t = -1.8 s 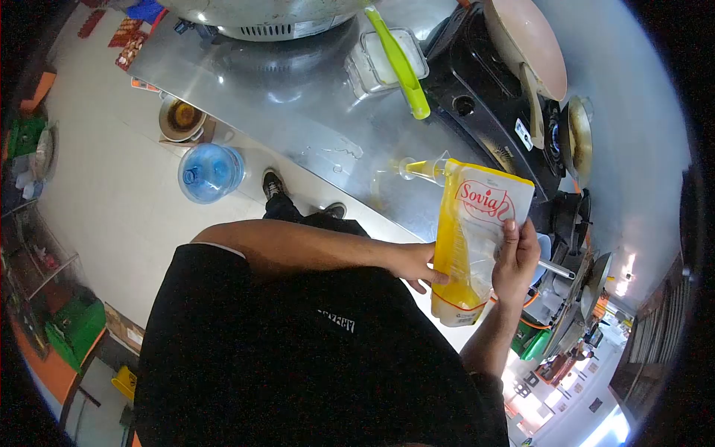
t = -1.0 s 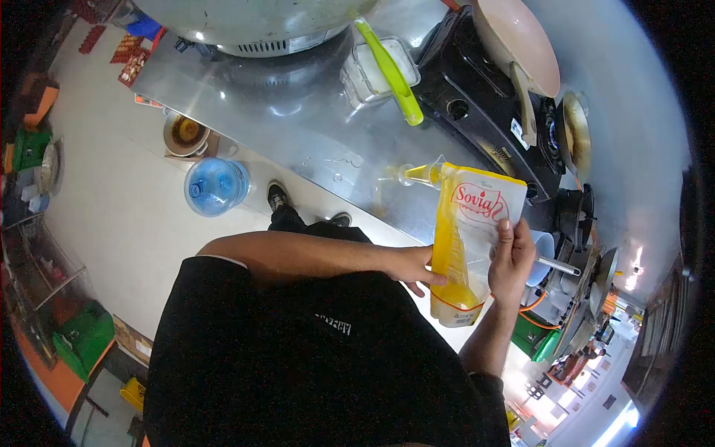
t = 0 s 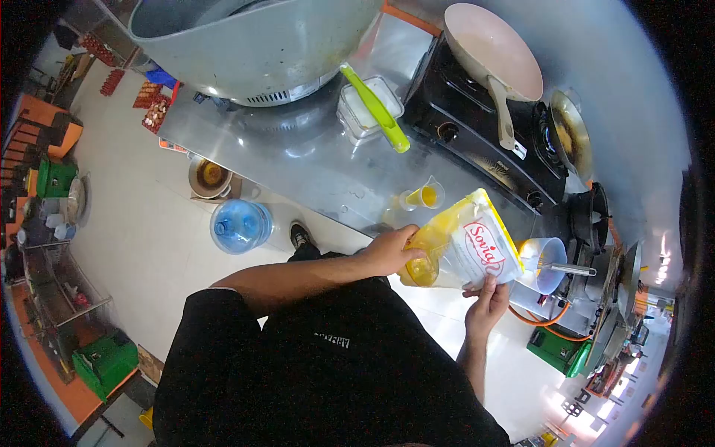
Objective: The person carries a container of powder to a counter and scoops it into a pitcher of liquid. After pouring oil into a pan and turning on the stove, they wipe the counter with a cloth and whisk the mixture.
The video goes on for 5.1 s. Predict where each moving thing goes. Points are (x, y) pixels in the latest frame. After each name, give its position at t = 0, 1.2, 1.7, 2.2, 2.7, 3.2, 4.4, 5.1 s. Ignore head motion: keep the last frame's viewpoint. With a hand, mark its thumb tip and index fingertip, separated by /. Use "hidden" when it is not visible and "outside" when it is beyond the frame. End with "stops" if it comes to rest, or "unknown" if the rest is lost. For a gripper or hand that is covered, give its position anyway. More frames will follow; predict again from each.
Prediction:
yellow and white Sovia oil pouch: (460, 246) (271, 131) stops
small clear measuring cup: (422, 197) (426, 198) (561, 134) (561, 67) (550, 27) (555, 39) hidden hidden
left hand: (420, 255)/(418, 238) (259, 170)/(255, 167) (276, 214)/(270, 205) (461, 188)/(457, 168) (462, 144)/(447, 145) (452, 133)/(448, 153) (274, 266)/(275, 271) (276, 301)/(273, 307)
right hand: (494, 276)/(485, 272) (419, 207)/(443, 189) (562, 134)/(584, 128) (538, 62)/(534, 57) (534, 44)/(533, 43) (535, 47)/(532, 45) (539, 66)/(536, 50) (545, 88)/(541, 81)

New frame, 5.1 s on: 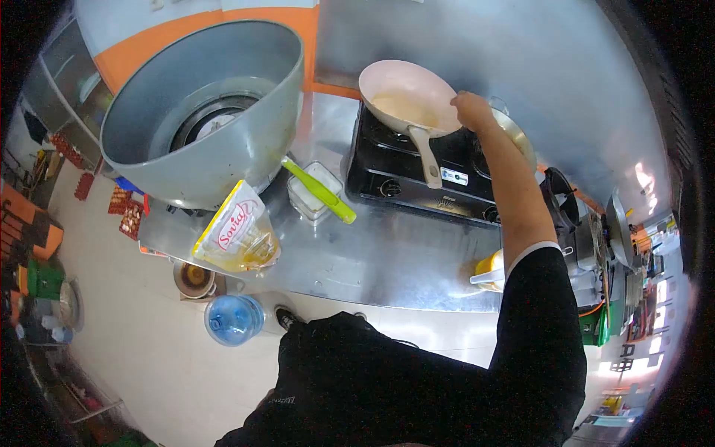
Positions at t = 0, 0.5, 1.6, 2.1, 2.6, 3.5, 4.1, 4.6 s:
small clear measuring cup: hidden hidden (497, 114) (476, 160) (385, 225) stops
dark red cloth: (540, 284) (540, 284) (540, 284) (540, 284) (540, 284) (547, 244) (480, 347) (387, 289)
left hand: (283, 379)/(282, 385) (278, 370)/(276, 375) (331, 291)/(327, 284) (352, 325)/(350, 317) (327, 330)/(324, 329) (340, 311)/(334, 314) (328, 352)/(324, 352) (373, 300)/(368, 277)
right hand: (463, 112)/(458, 108) (473, 113)/(468, 109) (471, 124)/(466, 121) (468, 181)/(478, 172) (385, 247)/(398, 232) (541, 249)/(544, 248) (493, 333)/(486, 335) (405, 284)/(419, 264)

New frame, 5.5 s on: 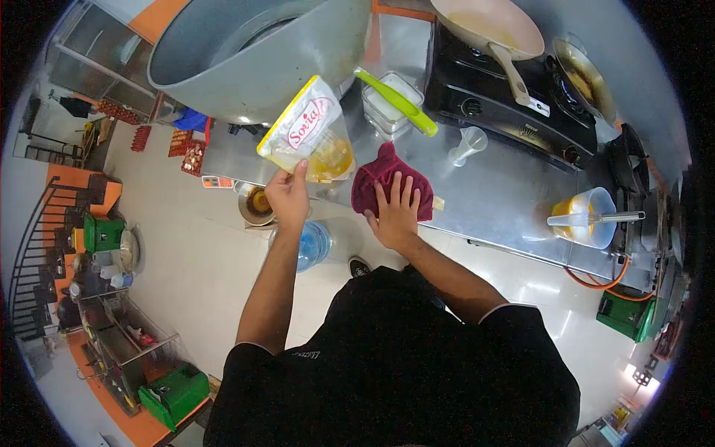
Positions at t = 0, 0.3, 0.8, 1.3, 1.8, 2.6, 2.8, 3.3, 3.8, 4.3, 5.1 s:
yellow and white Sovia oil pouch: (309, 134) (253, 143) (284, 165) (339, 138) stops
dark red cloth: (390, 184) (350, 175) (372, 196) (437, 178) stops
clear plastic pitcher: (584, 218) (584, 218) (584, 218) (584, 218) (584, 218) (588, 217) (578, 222) (570, 221) (567, 218) (572, 224) (574, 227)
metal whisk: (606, 218) (606, 218) (606, 218) (606, 218) (606, 218) (614, 231) (604, 223) (616, 232) (580, 223) (589, 213) (588, 208)
left hand: (305, 165)/(299, 157) (241, 184)/(243, 181) (261, 189)/(268, 186) (330, 164)/(332, 160) (343, 179)/(329, 165) (578, 238)/(572, 224) (567, 245)/(565, 232) (560, 249)/(559, 240) (560, 250)/(554, 236) (566, 254)/(553, 242) (569, 258)/(556, 245)
right hand: (367, 211)/(377, 181) (323, 202)/(327, 173) (388, 221)/(380, 204) (473, 219)/(493, 200) (489, 307)/(497, 298) (656, 219)/(649, 232) (641, 203)/(635, 217) (658, 226)/(650, 241) (611, 210)/(607, 214) (613, 197)/(610, 206) (609, 195)/(606, 202)

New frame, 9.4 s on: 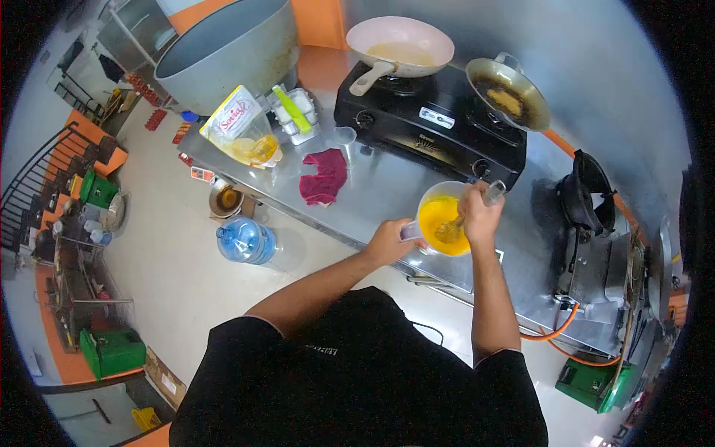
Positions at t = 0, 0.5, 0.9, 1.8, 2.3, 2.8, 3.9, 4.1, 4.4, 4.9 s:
small clear measuring cup: (345, 142) (344, 139) (345, 152) (198, 144) (199, 152) hidden hidden hidden hidden hidden
metal whisk: (463, 217) (468, 219) (467, 223) (449, 227) (472, 224) (463, 214) (471, 219) (470, 214) (477, 212) (478, 220)
left hand: (424, 246)/(420, 230) (361, 149)/(325, 132) (355, 156)/(330, 143) (219, 144)/(196, 147) (396, 259)/(388, 224) (402, 244)/(400, 229) (426, 253)/(419, 234) stops
right hand: (472, 185)/(474, 199) (482, 189)/(485, 208) (487, 194)/(486, 211) (485, 194)/(476, 212) (492, 192)/(488, 196) (473, 184)/(475, 200) (484, 193)/(486, 210) (472, 189)/(476, 206) (484, 189)/(486, 203) (493, 188)/(496, 206)

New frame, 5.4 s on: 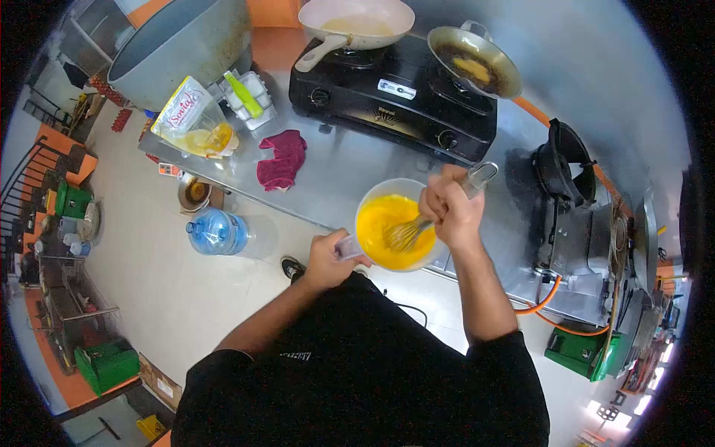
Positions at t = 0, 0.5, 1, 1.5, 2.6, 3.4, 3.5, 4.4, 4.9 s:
clear plastic pitcher: (397, 225) (385, 245) (368, 236) (340, 228) (337, 217) (342, 231) (341, 221) (319, 234) (353, 250)
metal whisk: (425, 220) (406, 242) (389, 225) (348, 237) (312, 160) (338, 134) (326, 169) (401, 152) (435, 180)
left hand: (368, 257)/(358, 250) (343, 268)/(343, 265) (339, 274)/(331, 262) (316, 263)/(308, 257) (284, 247)/(270, 241) (287, 242)/(278, 225) (283, 240)/(274, 223) (277, 250)/(266, 226) (307, 270)/(282, 262)
right hand: (444, 176)/(458, 200) (439, 200)/(452, 224) (420, 194)/(438, 223) (383, 183)/(401, 213) (295, 153)/(314, 153) (320, 174)/(322, 176) (325, 179)/(328, 183) (374, 167)/(362, 173) (383, 179)/(389, 195)

